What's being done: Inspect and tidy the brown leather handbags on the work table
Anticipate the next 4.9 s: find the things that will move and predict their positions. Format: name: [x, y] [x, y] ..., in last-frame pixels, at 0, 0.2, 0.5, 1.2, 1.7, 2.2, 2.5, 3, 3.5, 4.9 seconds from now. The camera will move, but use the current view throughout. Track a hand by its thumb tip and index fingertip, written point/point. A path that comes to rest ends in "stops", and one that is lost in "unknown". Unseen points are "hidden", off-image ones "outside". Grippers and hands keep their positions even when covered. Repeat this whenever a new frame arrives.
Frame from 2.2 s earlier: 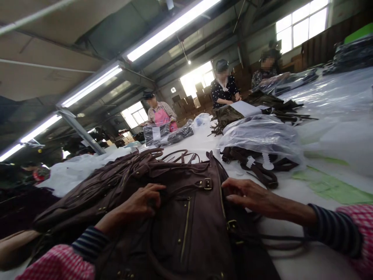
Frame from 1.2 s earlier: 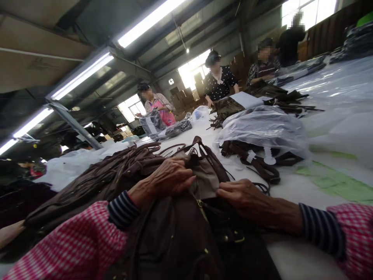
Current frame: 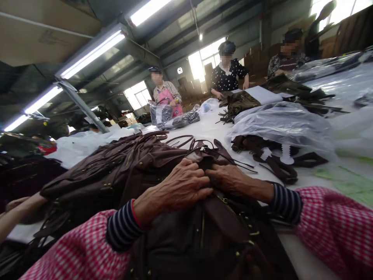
brown leather handbag: [201, 222] [201, 223] [200, 224] [200, 225] [201, 215] [198, 197] [199, 199] [198, 197] [199, 199] [197, 218]
left hand: [214, 192]/[201, 192] [212, 203]/[203, 198] [208, 202]/[209, 197] [210, 201]/[211, 196] [211, 188]/[210, 189] [209, 187]/[207, 189] [210, 189]/[206, 190] [212, 188]/[207, 189] [212, 190]/[207, 189] [210, 198]/[212, 199]
right hand: [210, 182]/[209, 179] [210, 183]/[208, 182] [213, 181]/[209, 179] [216, 179]/[208, 177] [218, 191]/[212, 180] [220, 185]/[214, 180] [321, 181]/[316, 185] outside outside unknown

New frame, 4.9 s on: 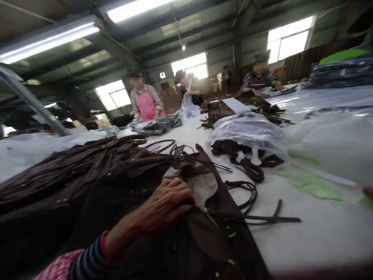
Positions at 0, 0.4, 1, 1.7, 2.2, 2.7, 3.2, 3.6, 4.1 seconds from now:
small green tag: hidden [282, 182] [195, 177] [194, 173] [194, 177] [194, 173] hidden hidden hidden
left hand: [191, 205]/[193, 206] [177, 211]/[194, 205] [177, 207]/[189, 203] [178, 208]/[191, 203] [173, 205]/[186, 207] [174, 204]/[191, 202] [167, 200]/[187, 197] [179, 194]/[185, 199] [188, 190]/[184, 202]

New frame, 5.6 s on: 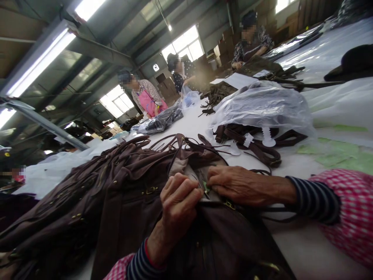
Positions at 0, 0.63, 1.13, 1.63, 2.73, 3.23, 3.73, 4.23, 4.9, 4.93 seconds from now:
brown leather handbag: [192, 229] [192, 226] [190, 235] [189, 225] [184, 208] [186, 203] [189, 208] [188, 201] [190, 204] [190, 204]
left hand: [196, 189]/[204, 196] [198, 188]/[204, 198] [193, 205]/[203, 206] [192, 197]/[195, 205] [193, 180]/[197, 180] [194, 172]/[197, 172] stops
right hand: [216, 188]/[217, 196] [210, 191]/[216, 198] [212, 198]/[210, 198] [214, 196]/[203, 200] [196, 176]/[198, 180] [199, 176]/[199, 174] [310, 130]/[300, 136] [328, 156]/[340, 159] outside outside

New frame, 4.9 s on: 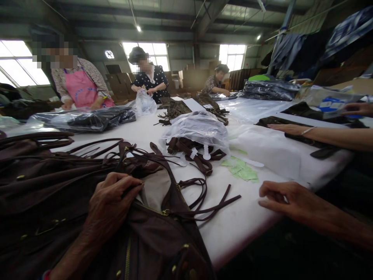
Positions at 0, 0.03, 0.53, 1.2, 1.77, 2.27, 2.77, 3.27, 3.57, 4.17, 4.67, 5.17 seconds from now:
brown leather handbag: [122, 229] [123, 229] [123, 230] [118, 242] [118, 246] [119, 251] [116, 246] [117, 236] [119, 234] [120, 228] [115, 211] [118, 203]
bundled brown strap with white tie: [198, 159] [198, 159] [198, 159] [198, 159] [197, 158] [196, 174] [215, 210] [215, 210] [215, 210] [215, 210] [207, 204] [205, 206]
left hand: [139, 185]/[142, 184] [139, 185]/[142, 184] [139, 185]/[138, 186] [138, 185]/[137, 190] [138, 186]/[138, 190] [138, 187]/[138, 191] [138, 185]/[137, 190] stops
right hand: [259, 199]/[266, 203] [256, 194]/[262, 198] [241, 176]/[252, 180] [205, 170]/[210, 174] [203, 163]/[212, 168] [218, 191]/[220, 203] unknown

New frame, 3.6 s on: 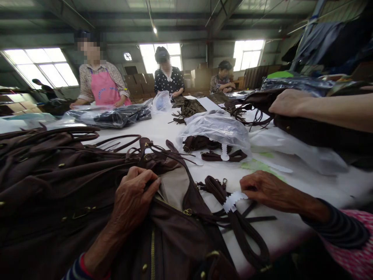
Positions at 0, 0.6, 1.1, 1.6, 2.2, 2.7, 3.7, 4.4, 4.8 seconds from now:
brown leather handbag: [143, 226] [144, 220] [139, 203] [141, 196] [133, 255] [133, 245] [131, 240] stops
bundled brown strap with white tie: [235, 213] [235, 213] [226, 206] [224, 208] [197, 211] [191, 215] [192, 213] stops
right hand: [246, 193]/[257, 196] [230, 182]/[223, 182] [223, 183]/[218, 186] [220, 183]/[213, 185] [188, 185]/[189, 192] [181, 187]/[178, 195] [185, 188]/[179, 197] [181, 189]/[177, 201] [180, 188]/[178, 201]

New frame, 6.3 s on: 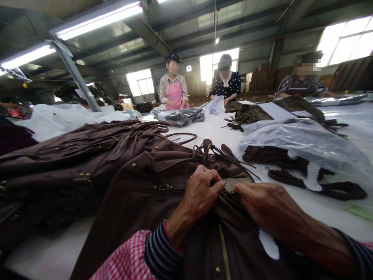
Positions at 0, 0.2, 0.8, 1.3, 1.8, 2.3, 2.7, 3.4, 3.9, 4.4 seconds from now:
bundled brown strap with white tie: [265, 231] [265, 228] [270, 222] [275, 215] [276, 218] [277, 217] [278, 216] [275, 218] [271, 220] [267, 224]
left hand: [223, 183]/[223, 187] [218, 189]/[226, 187] [220, 184]/[222, 181] [228, 172]/[228, 171] [232, 181]/[232, 184] [231, 174]/[226, 177] [232, 173]/[227, 179] [230, 176]/[228, 182] [227, 177]/[227, 183] [223, 182]/[224, 187]
right hand: [248, 193]/[245, 205] [246, 192]/[242, 202] [242, 190]/[233, 189] [227, 182]/[226, 185] [235, 189]/[230, 183] [255, 169]/[257, 176] [239, 160]/[240, 165] [230, 169]/[232, 174] [226, 172]/[229, 180] [224, 177]/[228, 186]

